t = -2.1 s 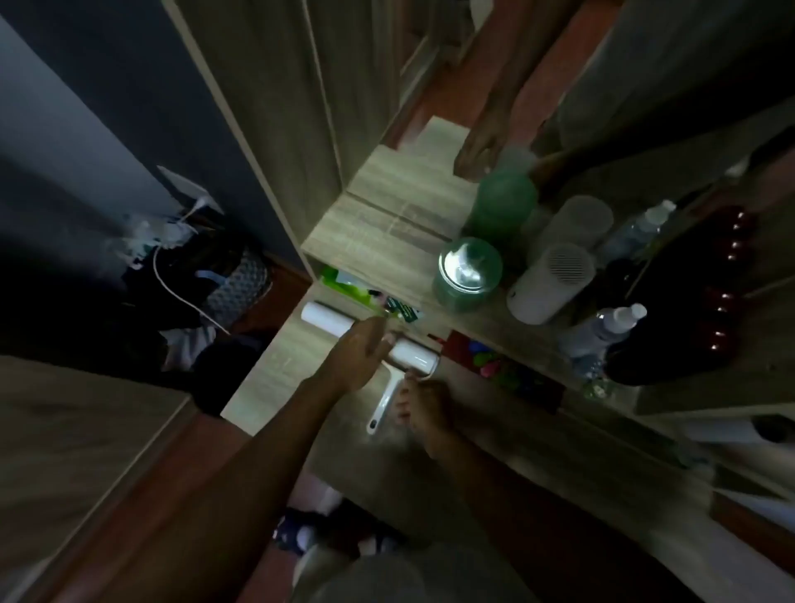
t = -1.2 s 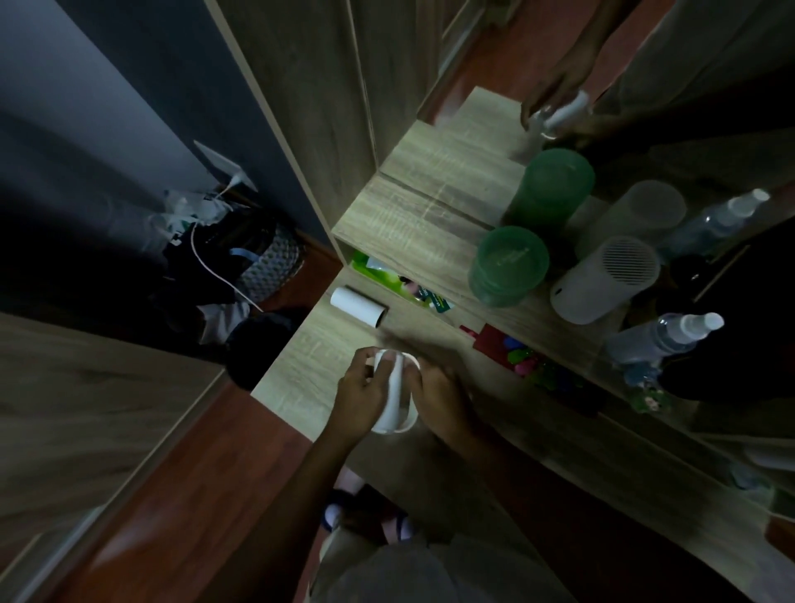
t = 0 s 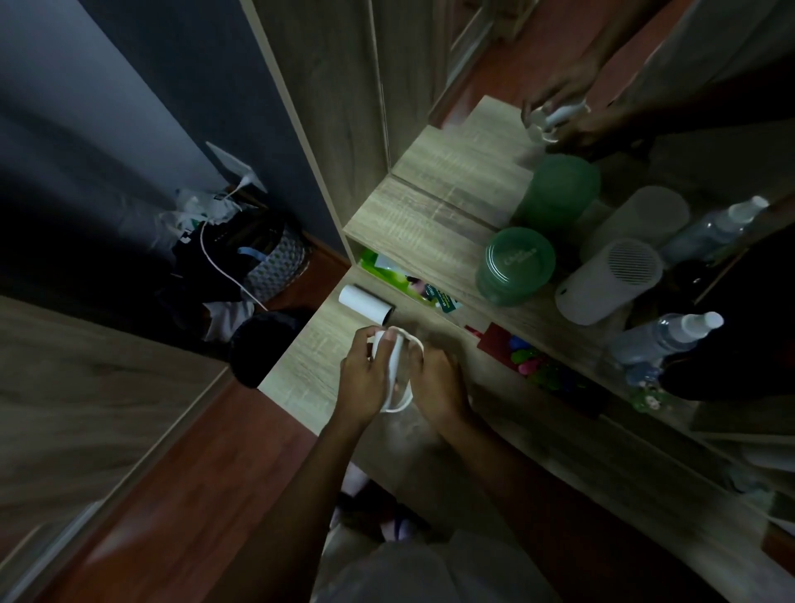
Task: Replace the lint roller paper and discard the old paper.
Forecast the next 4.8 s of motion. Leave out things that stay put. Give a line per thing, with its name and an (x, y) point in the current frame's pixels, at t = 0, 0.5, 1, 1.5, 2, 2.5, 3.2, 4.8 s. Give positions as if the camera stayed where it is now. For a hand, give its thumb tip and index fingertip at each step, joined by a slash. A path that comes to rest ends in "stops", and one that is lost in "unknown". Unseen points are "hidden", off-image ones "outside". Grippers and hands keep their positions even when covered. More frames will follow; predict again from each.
white lint roller handle: (412, 378) (425, 382) (423, 408) stops
used white lint paper roll: (389, 369) (387, 357) (384, 354) (383, 372) (355, 372) (353, 341) (348, 355) (250, 379)
round white roller end cap: (389, 332) (386, 322) (384, 317) (395, 332) (406, 338) stops
round white roller end cap: (384, 408) (386, 394) (378, 393) (371, 412) (355, 407) (379, 372) hidden hidden
left hand: (390, 333)/(389, 332) (389, 323)/(387, 320) (386, 315)/(389, 303) (388, 330)/(393, 317) (346, 334)/(366, 349) (340, 316)/(334, 307) (339, 337)/(327, 334) (214, 374)/(216, 371)
right hand: (407, 363)/(410, 362) (425, 353)/(420, 372) (418, 381)/(425, 393) (406, 331)/(397, 346) (413, 339)/(414, 343) (401, 344)/(388, 345) (420, 346)/(417, 340) (239, 367)/(248, 366)

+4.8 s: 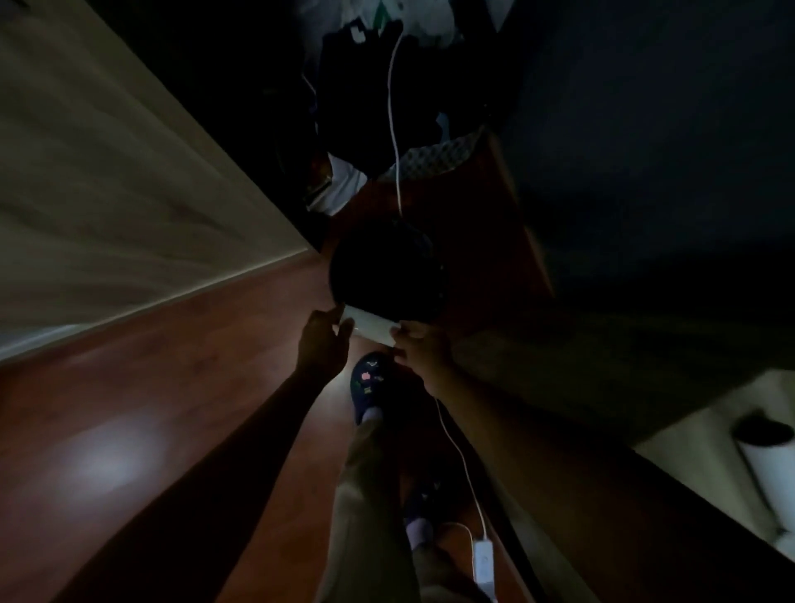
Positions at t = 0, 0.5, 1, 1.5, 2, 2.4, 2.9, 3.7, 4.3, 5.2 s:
used white lint paper roll: (370, 326) (379, 316) (409, 280) stops
new white lint paper roll: (773, 470) (773, 470) (773, 470) (773, 470) (762, 490) (780, 557) outside outside outside outside
round white roller end cap: (793, 551) (793, 551) (793, 551) (793, 551) (793, 551) outside outside outside outside outside
right hand: (394, 333)/(397, 328) (389, 313)/(398, 311) (399, 317)/(404, 306) (720, 423)/(725, 390) outside (792, 588)/(791, 550) outside outside outside outside

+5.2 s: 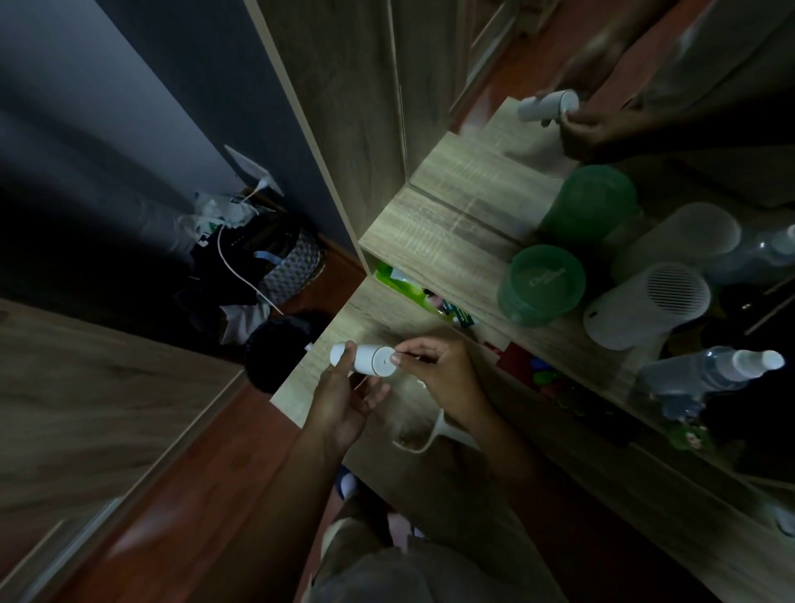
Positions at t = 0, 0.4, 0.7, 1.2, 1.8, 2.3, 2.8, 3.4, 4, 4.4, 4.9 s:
white lint roller handle: (442, 428) (442, 428) (442, 428) (440, 426) (427, 373) (416, 369) (420, 366) (417, 385) (407, 387) (332, 378) (24, 420)
new white lint paper roll: (360, 358) (361, 358) (361, 356) (350, 346) (353, 366) (364, 374) (367, 374) (378, 396) (370, 396) (286, 382) outside
round white roller end cap: (334, 354) (335, 351) (333, 349) (321, 330) (331, 339) (343, 341) (347, 338) (359, 357) (357, 345) (271, 319) outside
round white roller end cap: (385, 362) (387, 364) (388, 364) (380, 362) (375, 394) (384, 408) (389, 411) (397, 439) (381, 445) (298, 442) (29, 482)
left hand: (358, 346)/(367, 351) (357, 343)/(363, 349) (358, 345)/(359, 347) (354, 338)/(335, 328) (357, 357)/(341, 338) (366, 366)/(358, 344) (368, 366)/(362, 342) (381, 394)/(375, 360) (379, 394)/(332, 323) (284, 387)/(256, 316) outside
right hand: (396, 361)/(398, 351) (394, 363)/(399, 357) (393, 363)/(401, 358) (429, 397)/(443, 411) (417, 347)/(436, 380) (401, 338)/(427, 367) (403, 333)/(415, 359) (394, 349)/(409, 373) (392, 346)/(409, 377) (315, 325)/(345, 355) (2, 355)/(90, 379)

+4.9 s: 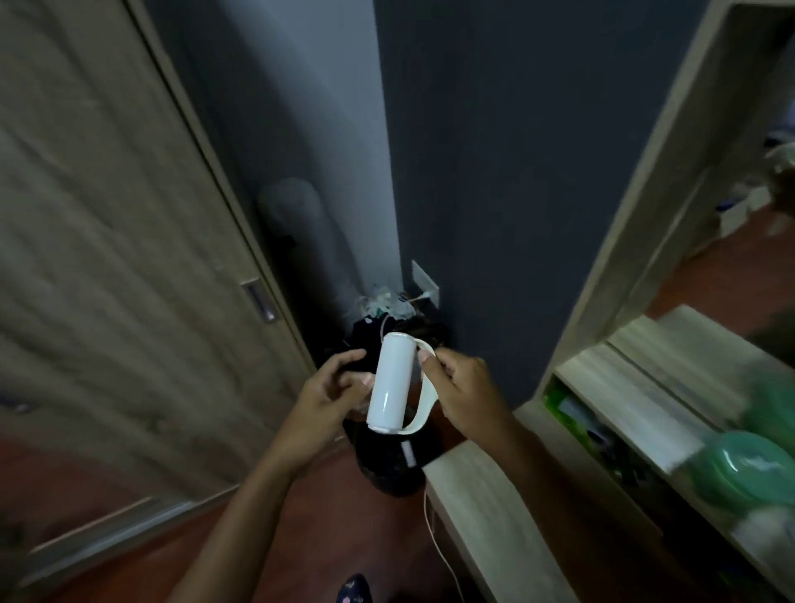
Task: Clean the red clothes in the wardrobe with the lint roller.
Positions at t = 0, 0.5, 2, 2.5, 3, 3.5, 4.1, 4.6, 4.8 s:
white lint roller handle: (431, 389) (307, 320) (148, 249) (36, 243) outside outside outside outside outside
new white lint paper roll: (391, 382) (287, 302) (120, 236) (2, 232) outside outside outside outside outside
round white roller end cap: (399, 336) (312, 283) (143, 219) (27, 216) hidden hidden hidden hidden hidden
round white roller end cap: (384, 429) (263, 320) (95, 253) outside outside outside outside outside outside
wooden sliding wardrobe door: (124, 286) (59, 233) outside outside outside outside outside stops
red long-sleeved top: hidden hidden hidden (12, 254) (12, 254) (12, 254) (12, 254) outside outside
left hand: (368, 385)/(366, 359) (253, 308)/(255, 323) (8, 256)/(3, 266) outside outside outside outside outside outside
right hand: (424, 349)/(438, 382) (301, 327)/(301, 323) (144, 258)/(153, 268) (31, 251)/(40, 263) outside outside outside outside outside

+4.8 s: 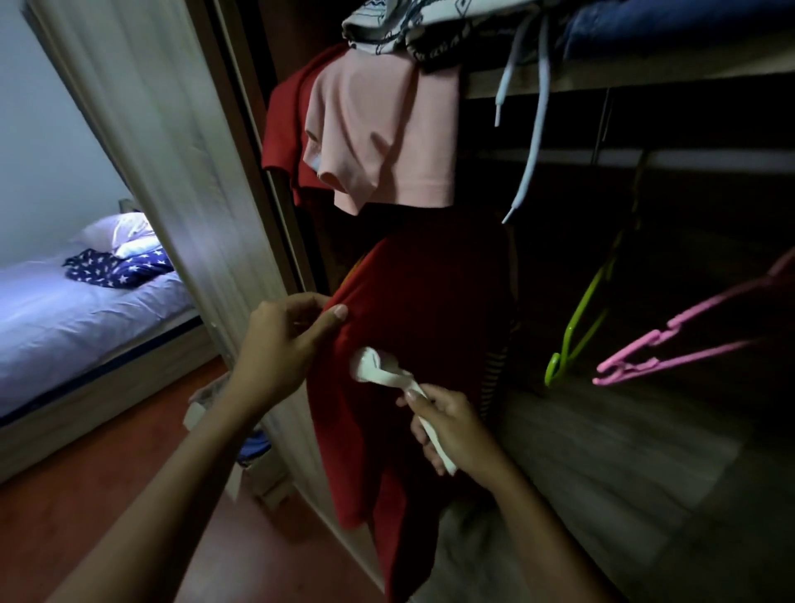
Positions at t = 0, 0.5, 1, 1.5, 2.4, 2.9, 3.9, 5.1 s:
white lint roller handle: (410, 387) (502, 320) (423, 385) (468, 342) (455, 318) (464, 298) (438, 382) (414, 354)
new white lint paper roll: (374, 366) (503, 282) (387, 374) (462, 312) (446, 281) (433, 272) (415, 363) (397, 321)
round white roller end cap: (364, 364) (374, 362) (383, 360) (460, 298) (445, 266) (425, 259) (422, 341) (378, 327)
red long-sleeved top: (404, 367) (407, 368) (400, 360) (395, 355) (392, 352) (397, 360) (393, 350) (382, 346)
left hand: (341, 307)/(348, 315) (335, 309)/(340, 317) (326, 306)/(331, 313) (314, 295)/(318, 304) (317, 300)/(321, 308) (316, 301)/(321, 308) (314, 301)/(319, 311) (310, 299)/(312, 310)
right hand: (410, 388)/(401, 405) (496, 326)/(486, 330) (427, 373)/(417, 397) (470, 335)/(456, 346) (454, 317)/(441, 324) (467, 293)/(457, 306) (444, 375)/(429, 392) (410, 363)/(400, 364)

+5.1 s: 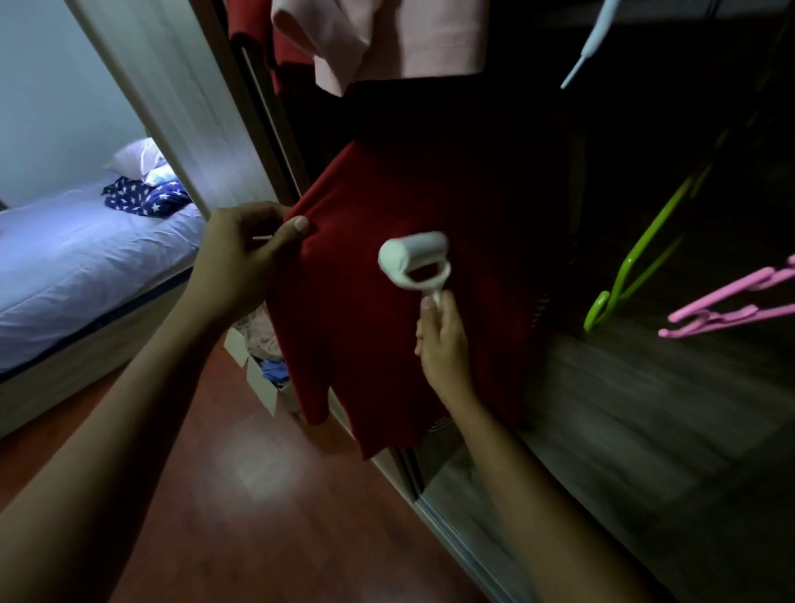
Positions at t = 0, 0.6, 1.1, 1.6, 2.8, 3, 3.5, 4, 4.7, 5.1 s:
white lint roller handle: (434, 288) (458, 373) (513, 264) (442, 431) (497, 439) (567, 597) hidden hidden hidden hidden
new white lint paper roll: (415, 251) (429, 369) (507, 234) (430, 418) (484, 405) (569, 548) hidden hidden hidden hidden
round white roller end cap: (393, 257) (449, 242) (485, 233) hidden (458, 395) (532, 506) hidden hidden hidden hidden
red long-sleeved top: (397, 280) (390, 269) (392, 276) (391, 289) (428, 331) (460, 351) hidden hidden hidden hidden
left hand: (306, 222)/(310, 236) (300, 216)/(305, 229) (309, 227)/(314, 237) (314, 233)/(322, 241) (438, 337)/(431, 353) (515, 481)/(524, 470) unknown
right hand: (428, 299)/(418, 300) (453, 374)/(454, 384) (500, 274)/(500, 269) (439, 432)/(435, 430) (486, 442)/(485, 449) (549, 598)/outside unknown

